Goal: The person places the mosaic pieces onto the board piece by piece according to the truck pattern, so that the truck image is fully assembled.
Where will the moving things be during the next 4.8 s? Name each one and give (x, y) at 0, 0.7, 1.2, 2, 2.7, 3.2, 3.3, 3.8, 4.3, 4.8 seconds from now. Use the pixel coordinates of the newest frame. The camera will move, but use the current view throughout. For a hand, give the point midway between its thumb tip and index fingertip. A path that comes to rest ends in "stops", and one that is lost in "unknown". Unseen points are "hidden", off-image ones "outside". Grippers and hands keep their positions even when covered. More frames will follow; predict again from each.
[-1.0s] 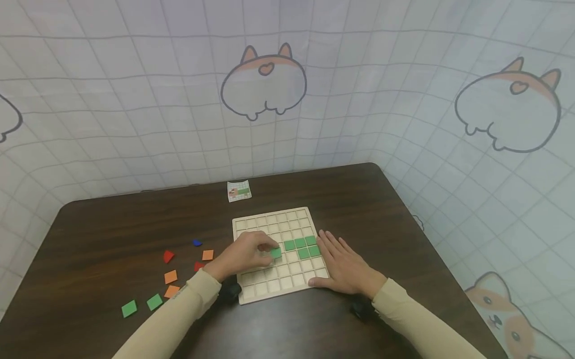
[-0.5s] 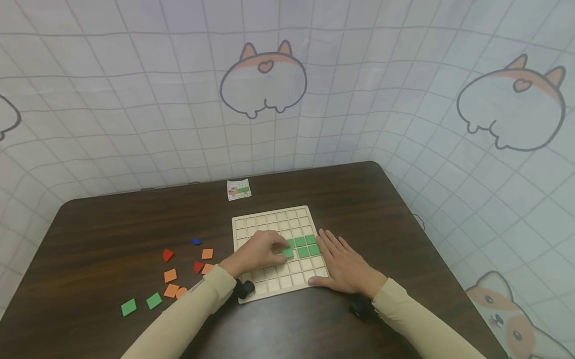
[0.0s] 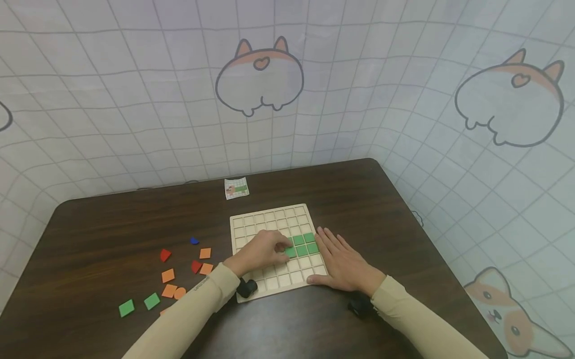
left hand: (291, 249) (291, 250) (275, 247) (220, 245) (172, 264) (164, 287) (163, 290) (161, 296) (160, 295) (158, 290)

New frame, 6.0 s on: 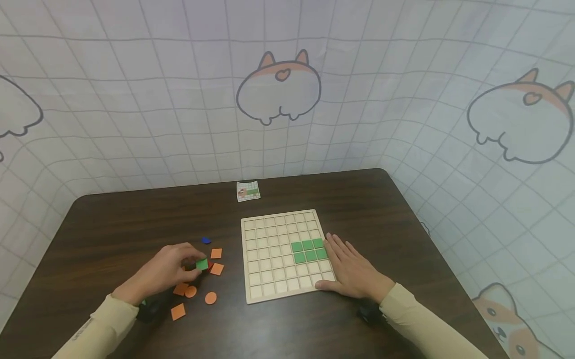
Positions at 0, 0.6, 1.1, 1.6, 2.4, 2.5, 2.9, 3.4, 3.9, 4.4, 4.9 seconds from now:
green square tile: (201, 264) (232, 253) (257, 250) (275, 250) (286, 248) stops
left hand: (207, 263) (236, 251) (260, 248) (277, 248) (287, 246) (287, 246) (287, 246) (269, 243) (236, 244) (194, 250) (161, 269)

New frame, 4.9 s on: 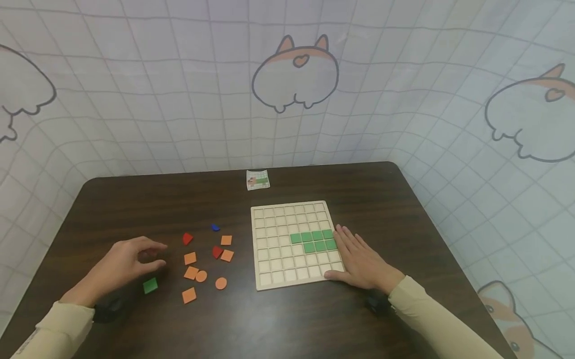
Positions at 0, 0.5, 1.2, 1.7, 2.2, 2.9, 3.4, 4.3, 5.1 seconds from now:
green square tile: (150, 285) (150, 285) (149, 283) (157, 275) (181, 264) (209, 252) (232, 246) (274, 245) (296, 246)
left hand: (172, 254) (164, 275) (160, 279) (168, 272) (190, 261) (215, 251) (237, 245) (279, 243) (299, 245)

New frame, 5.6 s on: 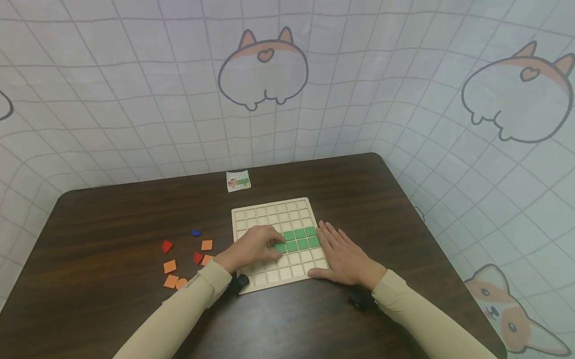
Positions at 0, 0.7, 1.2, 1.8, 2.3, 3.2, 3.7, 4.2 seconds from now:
orange square tile: (207, 244) (207, 244) hidden hidden (207, 245) (215, 238) (228, 236) (243, 239)
left hand: (283, 245) (274, 242) (253, 237) (226, 237) (215, 239) (222, 235) (234, 234) (249, 237)

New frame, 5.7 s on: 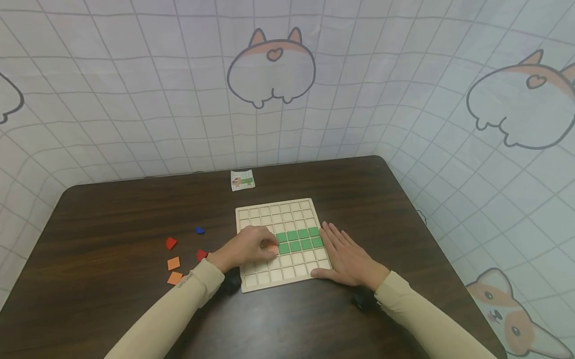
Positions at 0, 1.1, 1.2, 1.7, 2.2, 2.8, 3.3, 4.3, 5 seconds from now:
orange square tile: hidden hidden hidden hidden hidden (213, 259) (213, 258) (219, 250) (232, 241)
left hand: (277, 248) (267, 242) (264, 241) (244, 242) (228, 250) (219, 254) (220, 253) (226, 247) (237, 239)

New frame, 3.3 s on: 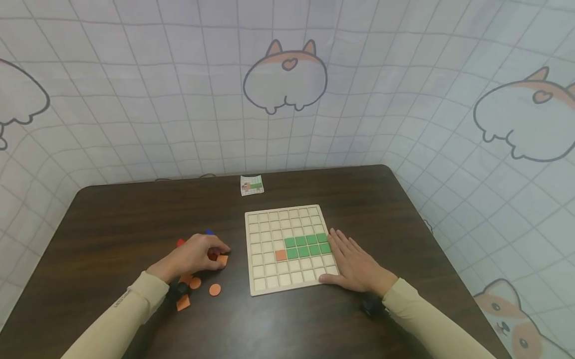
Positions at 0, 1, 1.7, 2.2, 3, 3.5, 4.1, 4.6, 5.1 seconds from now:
orange square tile: (222, 260) (228, 253) (241, 244) (251, 241) (265, 239) (273, 241) (279, 243) stops
left hand: (229, 256) (235, 250) (246, 243) (256, 239) (271, 237) (278, 239) (284, 242) stops

